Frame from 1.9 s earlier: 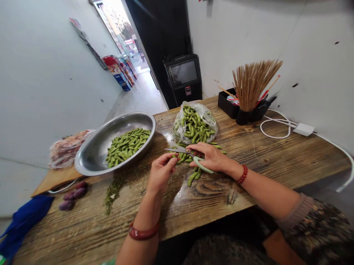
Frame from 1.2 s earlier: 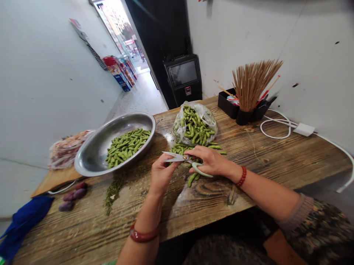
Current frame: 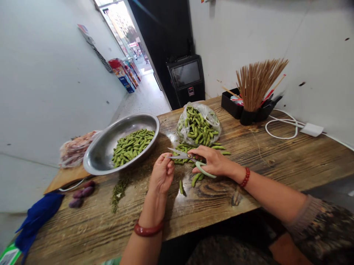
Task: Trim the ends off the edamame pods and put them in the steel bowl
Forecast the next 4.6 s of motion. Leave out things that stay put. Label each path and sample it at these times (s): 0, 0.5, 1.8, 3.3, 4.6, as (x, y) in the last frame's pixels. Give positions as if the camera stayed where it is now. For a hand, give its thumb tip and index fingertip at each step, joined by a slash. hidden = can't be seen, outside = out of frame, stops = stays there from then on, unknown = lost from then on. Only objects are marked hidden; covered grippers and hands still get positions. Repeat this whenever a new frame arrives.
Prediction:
scissors with pale green handles: (192, 158) (192, 161) (198, 147) (196, 148) (193, 158)
green edamame pod: (182, 188) (182, 188) (182, 188) (182, 166) (176, 160)
left hand: (173, 155)/(171, 157) (178, 156)/(174, 159) (183, 168)/(179, 172) (191, 166)/(188, 167) (182, 160)/(180, 158)
right hand: (194, 172)/(189, 153) (194, 172)/(189, 156) (195, 156)/(195, 142) (195, 158)/(194, 144) (195, 170)/(190, 155)

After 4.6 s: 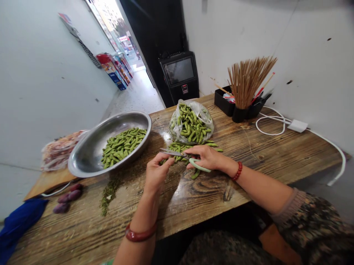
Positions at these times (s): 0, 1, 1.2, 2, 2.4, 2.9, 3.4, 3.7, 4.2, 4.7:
scissors with pale green handles: (186, 157) (186, 158) (186, 158) (186, 159) (186, 160) (186, 153) (188, 150) (187, 149) (187, 152) (185, 158)
green edamame pod: (168, 160) (164, 159) (164, 159) (163, 164) (162, 163) (157, 165) hidden hidden hidden hidden
green edamame pod: hidden hidden hidden hidden hidden hidden hidden (167, 158) (160, 159) (162, 161)
left hand: (175, 159)/(173, 157) (167, 156)/(166, 156) (168, 156)/(166, 157) (165, 154)/(165, 157) (165, 154)/(165, 157) (159, 152)/(158, 158) (174, 163)/(174, 161) (173, 165)/(175, 164) (170, 157)/(169, 154) (173, 159)/(174, 157)
right hand: (188, 169)/(183, 154) (187, 172)/(182, 155) (187, 172)/(182, 156) (187, 172)/(182, 155) (187, 173)/(182, 156) (187, 165)/(184, 152) (188, 161)/(185, 148) (188, 161)/(185, 148) (187, 165)/(184, 149) (188, 172)/(181, 154)

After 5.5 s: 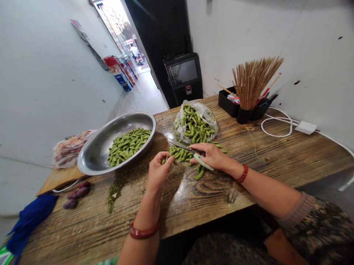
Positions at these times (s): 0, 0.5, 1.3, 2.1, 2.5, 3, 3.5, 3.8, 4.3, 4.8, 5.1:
scissors with pale green handles: (191, 151) (189, 156) (190, 155) (195, 142) (195, 143) (191, 154) (190, 157) stops
green edamame pod: hidden hidden hidden hidden (189, 164) (169, 157) (169, 158) (168, 159) stops
left hand: (175, 157)/(170, 157) (169, 156)/(165, 156) (177, 158)/(177, 157) (200, 166)/(200, 164) (195, 166)/(192, 166) (179, 157)/(176, 155) (179, 157)/(177, 156) (178, 157)/(175, 156) (173, 155)/(170, 153) (176, 157)/(173, 155) (176, 157)/(173, 156)
right hand: (191, 163)/(188, 149) (191, 172)/(186, 152) (191, 168)/(188, 153) (193, 152)/(192, 139) (193, 153)/(192, 140) (193, 168)/(187, 149) (192, 171)/(187, 153) (192, 168)/(187, 154) (192, 171)/(187, 151) (191, 172)/(186, 154) (191, 171)/(186, 155)

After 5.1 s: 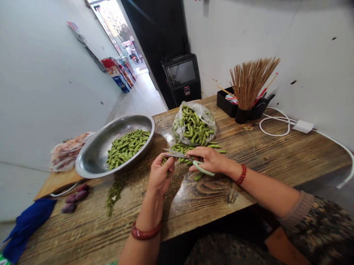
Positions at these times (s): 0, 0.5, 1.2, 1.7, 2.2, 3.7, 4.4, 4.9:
scissors with pale green handles: (189, 158) (193, 148) (197, 142) (195, 142) (194, 142) (196, 158) (196, 152) (195, 156)
green edamame pod: (165, 160) (161, 166) hidden hidden hidden hidden hidden hidden
curved green edamame pod: (198, 177) (198, 177) (198, 177) (203, 175) (178, 152) (182, 160) (175, 156) (178, 158)
left hand: (175, 159)/(173, 158) (164, 152)/(163, 155) (185, 159)/(185, 160) (205, 178)/(205, 178) (183, 154)/(185, 150) (189, 157)/(189, 162) (178, 154)/(176, 153) (184, 158)/(182, 155)
right hand: (191, 172)/(186, 156) (191, 159)/(189, 145) (193, 150)/(192, 137) (193, 151)/(191, 138) (192, 155)/(191, 141) (199, 174)/(192, 156) (198, 167)/(192, 149) (198, 171)/(191, 151)

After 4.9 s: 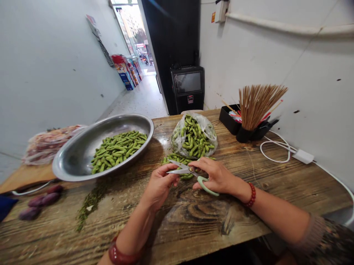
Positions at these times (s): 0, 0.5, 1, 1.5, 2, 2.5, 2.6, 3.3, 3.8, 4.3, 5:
scissors with pale green handles: (193, 172) (193, 172) (194, 168) (194, 170) (194, 171) (199, 160) (199, 159) (195, 165) (194, 166) (194, 170) (193, 171)
green edamame pod: hidden hidden hidden hidden hidden hidden hidden (182, 175) (174, 168) stops
left hand: (182, 173)/(180, 168) (184, 174)/(180, 171) (180, 168)/(180, 168) (182, 170)/(180, 169) (183, 174)/(183, 173) (180, 171)/(180, 169) (179, 169)/(178, 168) (183, 177)/(185, 177) (182, 169)/(180, 164) (184, 172)/(182, 169) (182, 170)/(181, 168)
right hand: (194, 190)/(190, 165) (194, 190)/(189, 167) (195, 183)/(191, 165) (195, 187)/(190, 164) (195, 187)/(190, 167) (197, 173)/(195, 157) (198, 171)/(196, 156) (196, 177)/(192, 161) (196, 182)/(192, 161) (196, 186)/(190, 164) (194, 184)/(190, 167)

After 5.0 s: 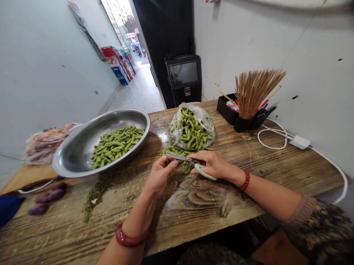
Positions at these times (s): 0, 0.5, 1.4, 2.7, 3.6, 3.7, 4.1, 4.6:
scissors with pale green handles: (190, 162) (191, 159) (193, 156) (195, 153) (191, 162) (191, 162) (191, 162) (191, 160)
green edamame pod: (170, 161) (167, 161) (163, 170) hidden hidden hidden hidden hidden
green edamame pod: hidden hidden (187, 171) (166, 156) (171, 164) (172, 164) (172, 163) (168, 158)
left hand: (179, 162)/(178, 160) (174, 159)/(172, 157) (170, 156)/(168, 158) (170, 156)/(172, 161) (182, 163)/(184, 165) (184, 163)/(184, 165) (182, 163)/(182, 164) (174, 158)/(173, 157)
right hand: (192, 174)/(187, 158) (193, 174)/(188, 154) (193, 168)/(190, 153) (193, 170)/(189, 150) (193, 177)/(187, 157) (193, 179)/(187, 157) (193, 176)/(188, 159) (193, 175)/(188, 155)

